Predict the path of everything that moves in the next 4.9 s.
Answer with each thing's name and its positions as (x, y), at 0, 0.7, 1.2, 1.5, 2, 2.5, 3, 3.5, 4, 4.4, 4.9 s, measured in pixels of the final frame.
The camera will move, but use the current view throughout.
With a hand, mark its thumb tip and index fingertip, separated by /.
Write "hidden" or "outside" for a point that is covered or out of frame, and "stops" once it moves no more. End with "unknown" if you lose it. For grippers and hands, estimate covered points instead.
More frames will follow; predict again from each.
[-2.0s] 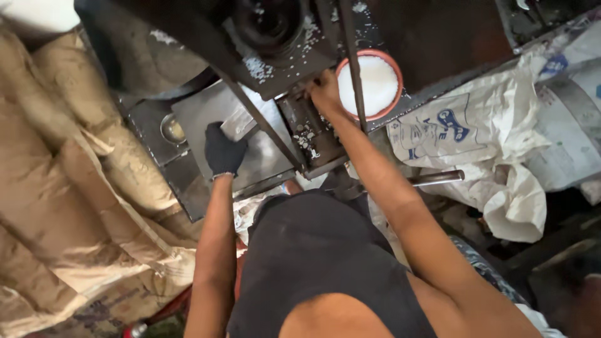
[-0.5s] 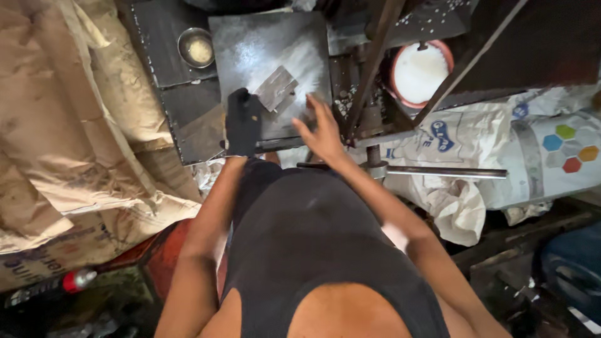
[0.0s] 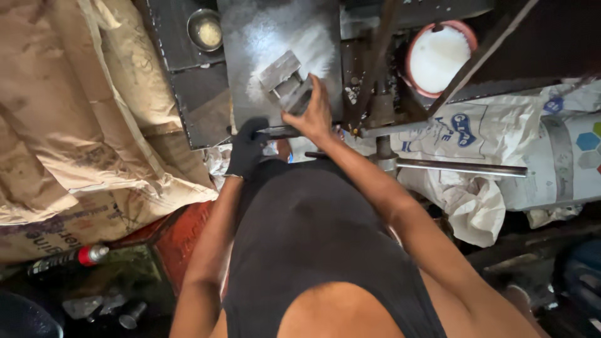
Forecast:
steel mold block: (280, 71) (280, 71) (280, 71) (280, 71) (286, 77) (331, 64) (320, 77) (333, 64) (319, 73) (324, 74) (279, 81)
flat steel mold plate: (298, 95) (323, 52) hidden hidden hidden hidden hidden hidden hidden hidden hidden
steel ejector plate with pins: hidden hidden hidden (289, 49) (278, 63) (319, 58) hidden hidden hidden hidden (262, 73)
left hand: (265, 134)/(265, 119) (324, 68)/(316, 54) (349, 27)/(348, 15) (300, 59)/(295, 28) (289, 83)/(279, 55) (323, 103)/(323, 29) (319, 98)/(323, 46) (330, 92)/(331, 30) (318, 96)/(321, 42) (323, 91)/(329, 47) (275, 61)/(265, 43)
right hand: (284, 111)/(313, 71) (351, 105)/(351, 96) (399, 83)/(403, 79) (401, 83)/(407, 77) (399, 85)/(402, 84) (402, 88)/(404, 91) (405, 83)/(407, 91) (406, 84)/(406, 95) (404, 83)/(406, 97) (405, 85)/(407, 90) (325, 111)/(323, 108)

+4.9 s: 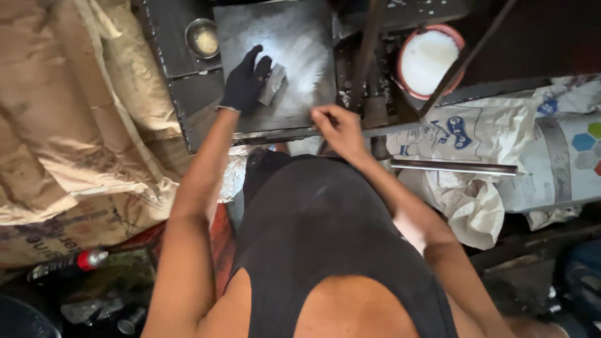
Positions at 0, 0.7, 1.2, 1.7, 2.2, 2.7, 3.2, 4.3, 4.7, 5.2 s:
steel mold block: (273, 84) (279, 79) (273, 75) (267, 67) (271, 77) (271, 77) (271, 77) (270, 61) (338, 17) (359, 12)
flat steel mold plate: hidden hidden hidden hidden hidden hidden (321, 75) (277, 69) (342, 27) hidden
steel ejector plate with pins: (256, 77) (264, 65) (255, 63) (255, 84) (266, 105) hidden hidden hidden hidden hidden
white molded plastic piece: hidden (286, 93) (301, 74) hidden hidden hidden hidden hidden hidden hidden
left hand: (269, 65)/(260, 48) (267, 50)/(263, 47) (246, 88)/(236, 68) (272, 94)/(243, 74) (280, 106)/(274, 105) (354, 44)/(346, 27) (324, 82)/(316, 70) (278, 86)/(258, 58) (335, 42)/(325, 8) (357, 29)/(346, 10)
right hand: (318, 112)/(316, 110) (295, 97)/(291, 102) (311, 66)/(306, 68) (274, 69)/(252, 57) (301, 101)/(301, 95) (400, 93)/(403, 95) (379, 100)/(381, 93) (341, 105)/(338, 102) (393, 82)/(397, 84) (395, 79)/(396, 93)

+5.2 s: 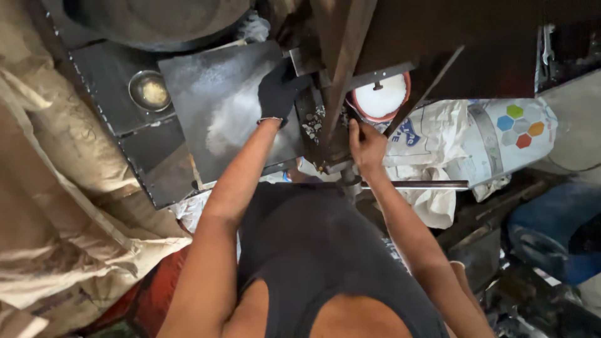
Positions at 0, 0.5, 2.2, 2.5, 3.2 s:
steel mold block: (305, 60) hidden hidden (294, 69) (294, 69)
long steel vise handle bar: (380, 185) (380, 185) (356, 180) (360, 184) (367, 188)
left hand: (308, 79)/(293, 59) (299, 77)/(296, 65) (278, 213)/(269, 209) (313, 152)/(305, 138) (334, 124)/(336, 125)
right hand: (354, 120)/(356, 131) (356, 122)/(360, 131) (450, 144)/(426, 145) (446, 120)/(431, 129) unknown

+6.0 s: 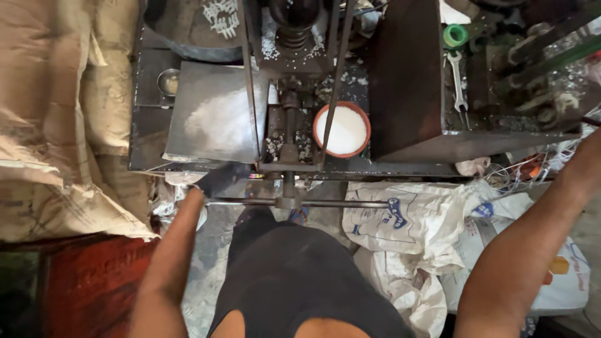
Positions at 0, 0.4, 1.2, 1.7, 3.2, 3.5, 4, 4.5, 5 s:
steel mold block: (272, 94) (272, 94) (272, 94) (272, 94) (250, 90) (222, 107) (218, 108) (216, 104) (202, 107)
flat steel mold plate: hidden hidden hidden hidden (252, 102) (226, 119) (224, 120) (222, 116) (209, 116)
long steel vise handle bar: (296, 203) (303, 204) (326, 215) (322, 213) (335, 228) stops
left hand: (247, 181)/(249, 172) (231, 204)/(224, 201) (245, 203)/(242, 200) (241, 168)/(249, 167) (251, 106)/(238, 86) (224, 124)/(208, 102) (219, 126)/(206, 102) (217, 122)/(205, 99) (206, 125)/(188, 103)

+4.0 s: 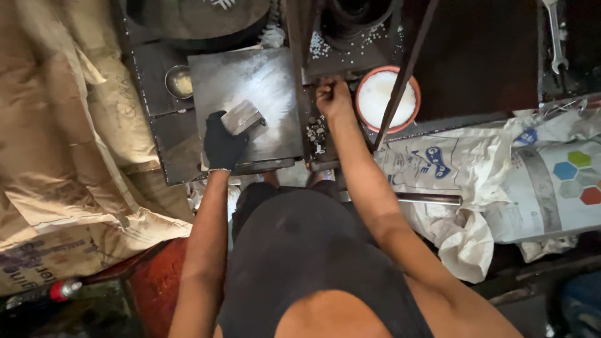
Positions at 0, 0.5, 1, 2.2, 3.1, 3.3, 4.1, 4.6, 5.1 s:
steel mold block: (240, 116) (238, 113) (222, 119) (242, 116) (242, 116) (242, 116) (266, 127) (280, 131) (285, 130)
flat steel mold plate: (248, 125) (246, 123) (232, 126) (260, 139) hidden hidden hidden hidden hidden
steel ejector plate with pins: hidden hidden hidden hidden hidden (250, 104) (253, 125) hidden hidden
left hand: (245, 133)/(223, 112) (242, 131)/(222, 109) (232, 137)/(205, 118) (262, 160)/(251, 135) (297, 83)/(296, 78) (263, 117)/(263, 93) (256, 112)/(265, 101) (286, 145)/(279, 100) (283, 147)/(285, 106)
right hand: (333, 75)/(333, 74) (347, 75)/(348, 75) (371, 90)/(373, 90) (256, 157)/(272, 125) (344, 128)/(347, 126) (346, 129)/(350, 126) (355, 128)/(358, 126) (352, 131)/(355, 132) (352, 131)/(356, 132)

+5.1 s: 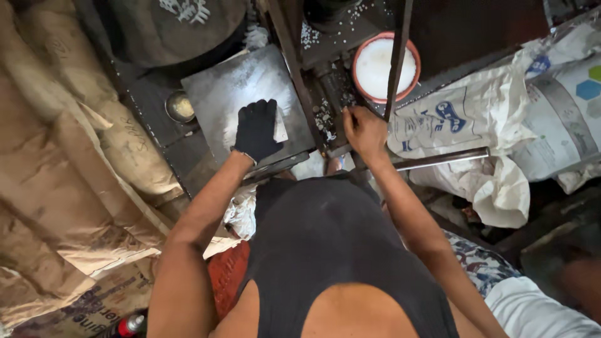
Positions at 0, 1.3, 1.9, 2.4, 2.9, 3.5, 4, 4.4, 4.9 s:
steel mold block: (279, 127) (279, 128) (239, 130) (242, 131) (241, 130) (243, 128) (247, 126) (253, 124) (253, 124)
white molded plastic piece: hidden hidden hidden (252, 137) (257, 135) (263, 119) hidden hidden hidden
left hand: (282, 144)/(273, 103) (283, 145)/(271, 107) (232, 125)/(215, 102) (223, 112)/(218, 108) (222, 112)/(218, 106) (228, 133)/(217, 107) (237, 143)/(230, 121) (241, 156)/(217, 110) (232, 154)/(207, 128)
right hand: (346, 111)/(350, 111) (346, 114)/(351, 115) (289, 143)/(290, 141) (253, 132)/(255, 138) (267, 137)/(267, 144) (269, 110)/(266, 112) (267, 137)/(262, 130) (300, 141)/(297, 134) (257, 144)/(254, 139)

